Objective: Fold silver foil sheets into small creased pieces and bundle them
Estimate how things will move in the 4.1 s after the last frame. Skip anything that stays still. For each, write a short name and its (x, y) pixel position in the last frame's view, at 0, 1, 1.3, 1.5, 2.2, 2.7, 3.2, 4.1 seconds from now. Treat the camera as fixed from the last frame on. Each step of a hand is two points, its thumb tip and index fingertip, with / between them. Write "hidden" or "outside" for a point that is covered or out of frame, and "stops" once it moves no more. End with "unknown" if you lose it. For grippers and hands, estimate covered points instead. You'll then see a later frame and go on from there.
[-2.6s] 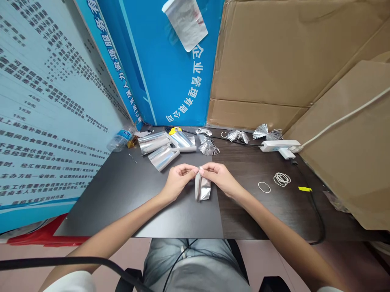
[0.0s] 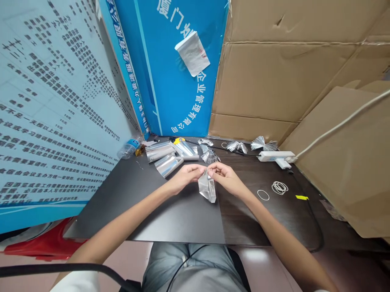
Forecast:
creased silver foil sheet: (207, 186) (206, 189) (207, 188) (206, 187) (200, 191) (202, 190) (205, 190) (200, 167)
left hand: (203, 169)/(207, 169) (203, 175)/(204, 175) (203, 174)/(206, 176) (201, 171)/(204, 178) (200, 176)/(200, 180) (200, 175)/(200, 181) (203, 176)/(204, 178) (188, 163)/(188, 164)
right hand: (208, 172)/(207, 171) (208, 177)/(202, 178) (209, 177)/(204, 176) (209, 178)/(203, 177) (205, 182)/(201, 181) (202, 176)/(203, 179) (204, 175)/(204, 178) (215, 167)/(212, 169)

